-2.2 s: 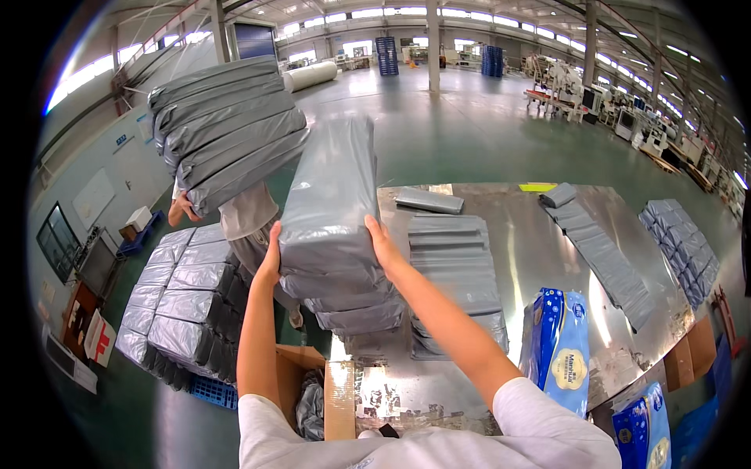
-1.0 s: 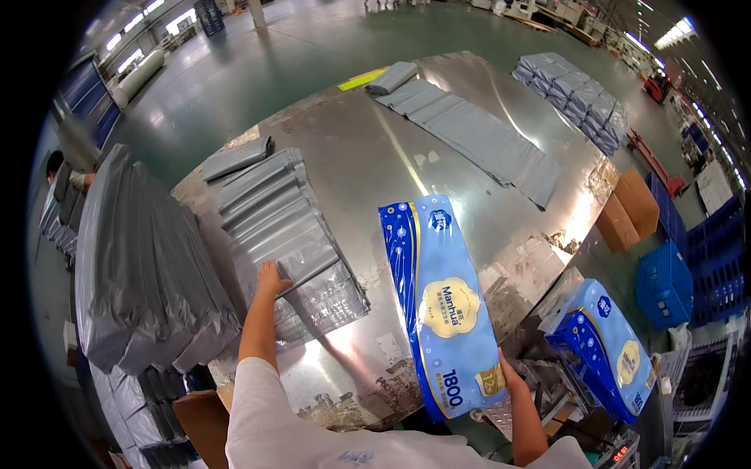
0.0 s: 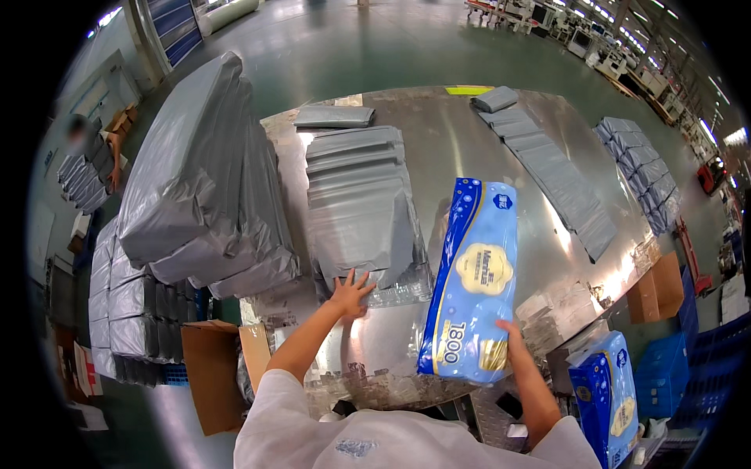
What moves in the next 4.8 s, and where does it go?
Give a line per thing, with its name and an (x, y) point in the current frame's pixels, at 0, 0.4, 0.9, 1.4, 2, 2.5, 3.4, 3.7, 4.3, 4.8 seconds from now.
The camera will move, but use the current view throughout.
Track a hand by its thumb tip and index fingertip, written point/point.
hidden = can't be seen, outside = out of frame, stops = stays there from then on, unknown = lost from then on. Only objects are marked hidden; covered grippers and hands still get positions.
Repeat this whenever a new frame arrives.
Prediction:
blue Manhua tissue pack: (472, 279) (429, 289) (377, 355) (380, 352) (383, 365) (395, 368) (391, 352) (388, 356) (359, 387) outside
gray plastic mailer bag: (358, 234) (349, 237) (351, 230) (354, 226) (360, 251) (361, 289) (312, 309) (346, 298) (346, 295) (350, 310)
left hand: (363, 308)/(373, 284) (361, 296)/(365, 279) (332, 281)/(334, 270) (329, 269)/(326, 260) (328, 307)/(329, 308) (349, 369)/(347, 364) (374, 390)/(381, 357) (360, 377)/(358, 362) (338, 441)/(321, 407) outside
right hand: (499, 325)/(495, 312) (465, 352)/(457, 343) (431, 336)/(433, 336) (415, 251)/(418, 248) (419, 305)/(424, 306) (431, 346)/(427, 350) (452, 347)/(433, 351) (431, 328)/(421, 333) (349, 234)/(357, 229) (353, 251)/(354, 236)

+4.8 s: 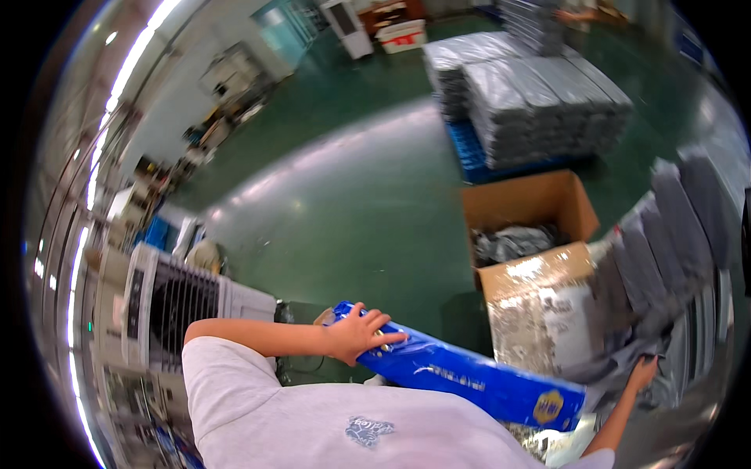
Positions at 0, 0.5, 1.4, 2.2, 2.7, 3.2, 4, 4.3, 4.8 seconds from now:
blue Manhua tissue pack: (458, 369) (401, 341) (334, 335) (324, 334) hidden hidden hidden hidden hidden
gray plastic mailer bag: (616, 369) hidden hidden hidden (670, 413) hidden (653, 371) (657, 381) (659, 389)
left hand: (355, 362)/(408, 336) (319, 355)/(349, 322) (331, 370)/(312, 356) (371, 378)/(374, 372) (459, 293)/(469, 292) (605, 368)/(621, 368) (631, 346)/(648, 338) (634, 351)/(646, 359) (604, 372)/(621, 372)
right hand: (645, 357)/(656, 356) (437, 370)/(413, 331) (374, 321)/(361, 298) (408, 355)/(412, 348) (525, 388)/(534, 384) (672, 439)/(681, 441) outside outside outside

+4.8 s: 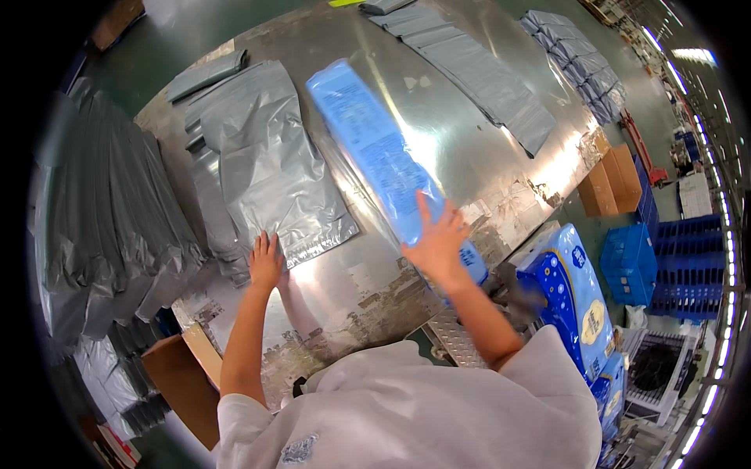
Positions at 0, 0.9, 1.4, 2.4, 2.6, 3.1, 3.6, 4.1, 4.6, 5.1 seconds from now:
gray plastic mailer bag: (276, 170) (245, 188) (241, 191) hidden hidden hidden (201, 201) (195, 158) stops
blue Manhua tissue pack: (387, 164) (331, 192) (396, 216) (428, 196) (430, 188) (421, 175) (299, 237) (299, 243) (270, 273) (263, 279)
left hand: (280, 259)/(273, 236) (274, 272)/(263, 250) (276, 278)/(262, 255) unknown
right hand: (412, 244)/(425, 191) (410, 159)/(375, 169) (444, 264)/(415, 240) (443, 235)/(393, 222) (439, 221)/(387, 216) (432, 205)/(381, 203) (347, 265)/(339, 255) (383, 324)/(380, 316) (345, 347)/(347, 341) (340, 355)/(343, 349)

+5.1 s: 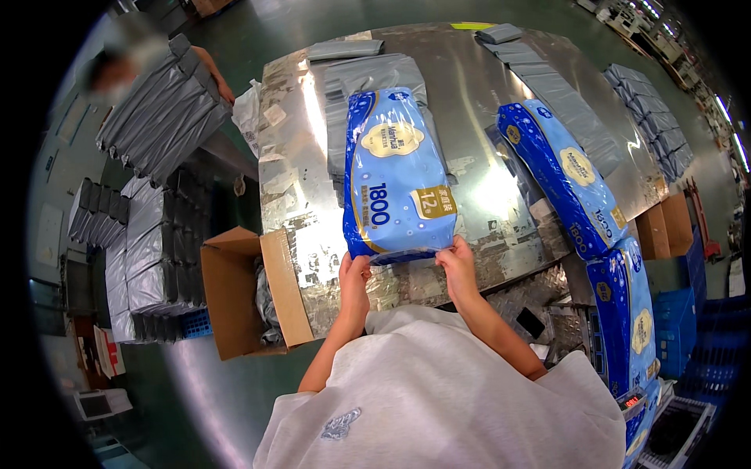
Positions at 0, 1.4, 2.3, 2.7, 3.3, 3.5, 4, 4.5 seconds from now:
gray plastic mailer bag: (378, 73) (378, 73) (410, 103) (407, 105) (409, 115) (401, 118) (392, 119) (395, 126)
blue Manhua tissue pack: (397, 174) (398, 194) (397, 250) (404, 252) (410, 258) (408, 257) (411, 256) (404, 268)
blue Manhua tissue pack: (563, 176) (563, 176) (554, 160) (542, 143) (531, 130) stops
left hand: (366, 259)/(361, 257) (379, 315)/(383, 308) (356, 183)/(358, 169) (356, 187)/(356, 174) (362, 199)/(364, 188) (363, 194)/(363, 183) (358, 190)/(356, 187) (357, 229)/(355, 233)
right hand: (439, 252)/(444, 247) (442, 298)/(439, 293) (540, 196)/(542, 166) (545, 160)/(530, 145) (432, 180)/(426, 172) (434, 170)/(433, 168) (445, 173)/(446, 172) (446, 225)/(449, 227)

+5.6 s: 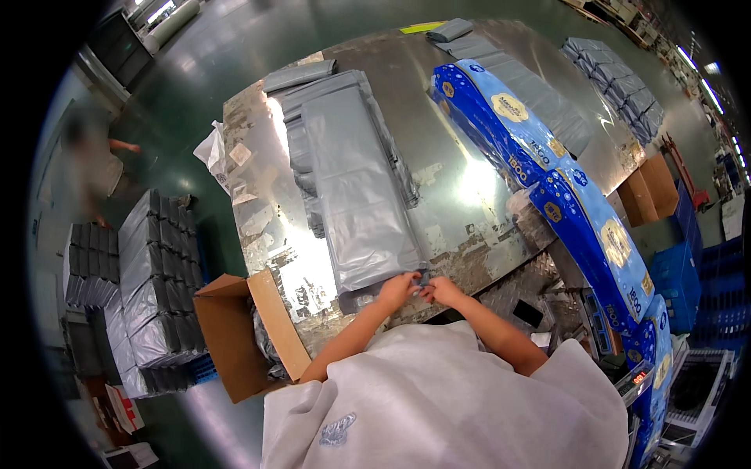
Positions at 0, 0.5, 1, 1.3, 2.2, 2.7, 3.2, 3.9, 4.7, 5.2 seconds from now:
gray plastic mailer bag: (358, 193) (357, 200) (360, 189) (359, 180) (266, 197) (259, 194) (260, 185) stops
blue Manhua tissue pack: (499, 123) (499, 123) (499, 123) (499, 123) (499, 123) (476, 88) (482, 82) (492, 69) (355, 346) outside
left hand: (416, 288)/(414, 283) (274, 369)/(269, 366) (341, 293)/(357, 280) (330, 269)/(333, 269) (239, 263)/(246, 262) (260, 270)/(245, 260) (315, 250)/(308, 242) (404, 212)/(408, 209) (367, 268)/(389, 251) outside/(292, 451)
right hand: (423, 288)/(422, 292) (436, 290)/(434, 293) (431, 270)/(415, 268) (420, 232)/(422, 238) (328, 202)/(325, 196) (520, 155)/(527, 151) (520, 144)/(525, 138) (511, 106)/(509, 102) (463, 300)/(493, 309) outside

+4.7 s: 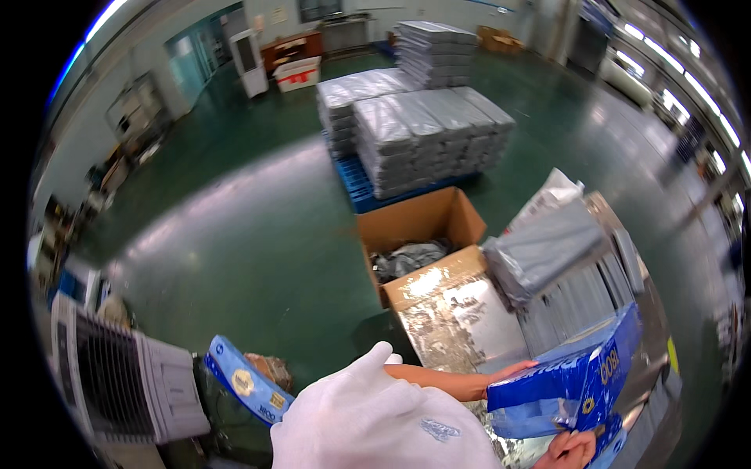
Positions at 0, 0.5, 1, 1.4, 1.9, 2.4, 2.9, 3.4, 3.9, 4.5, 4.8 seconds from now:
blue Manhua tissue pack: (569, 381) (400, 256) (223, 344) (240, 380) (245, 375) hidden hidden hidden hidden hidden hidden
blue Manhua tissue pack: outside outside outside outside outside outside (587, 448) (586, 433) (568, 424) (614, 401) (637, 392)
gray plastic mailer bag: (577, 312) (577, 312) (577, 312) (577, 312) (577, 312) (577, 312) (577, 312) (577, 312) (586, 313) (570, 327) (566, 329)
left hand: (530, 365)/(543, 380) (325, 287)/(354, 285) (211, 367)/(225, 361) (237, 404)/(238, 403) (261, 405)/(256, 406) (349, 329)/(351, 330) (447, 372)/(447, 374) (571, 318)/(579, 316) (575, 306)/(578, 302) (524, 347)/(543, 348) (518, 353)/(538, 351)
right hand: (567, 434)/(562, 452) (364, 348)/(362, 360) (246, 348)/(244, 354) (286, 400)/(284, 405) (346, 363)/(346, 363) (483, 374)/(485, 370) outside (531, 460)/(523, 466) (525, 445)/(523, 455) (606, 432)/(608, 429) (654, 412)/(651, 409)

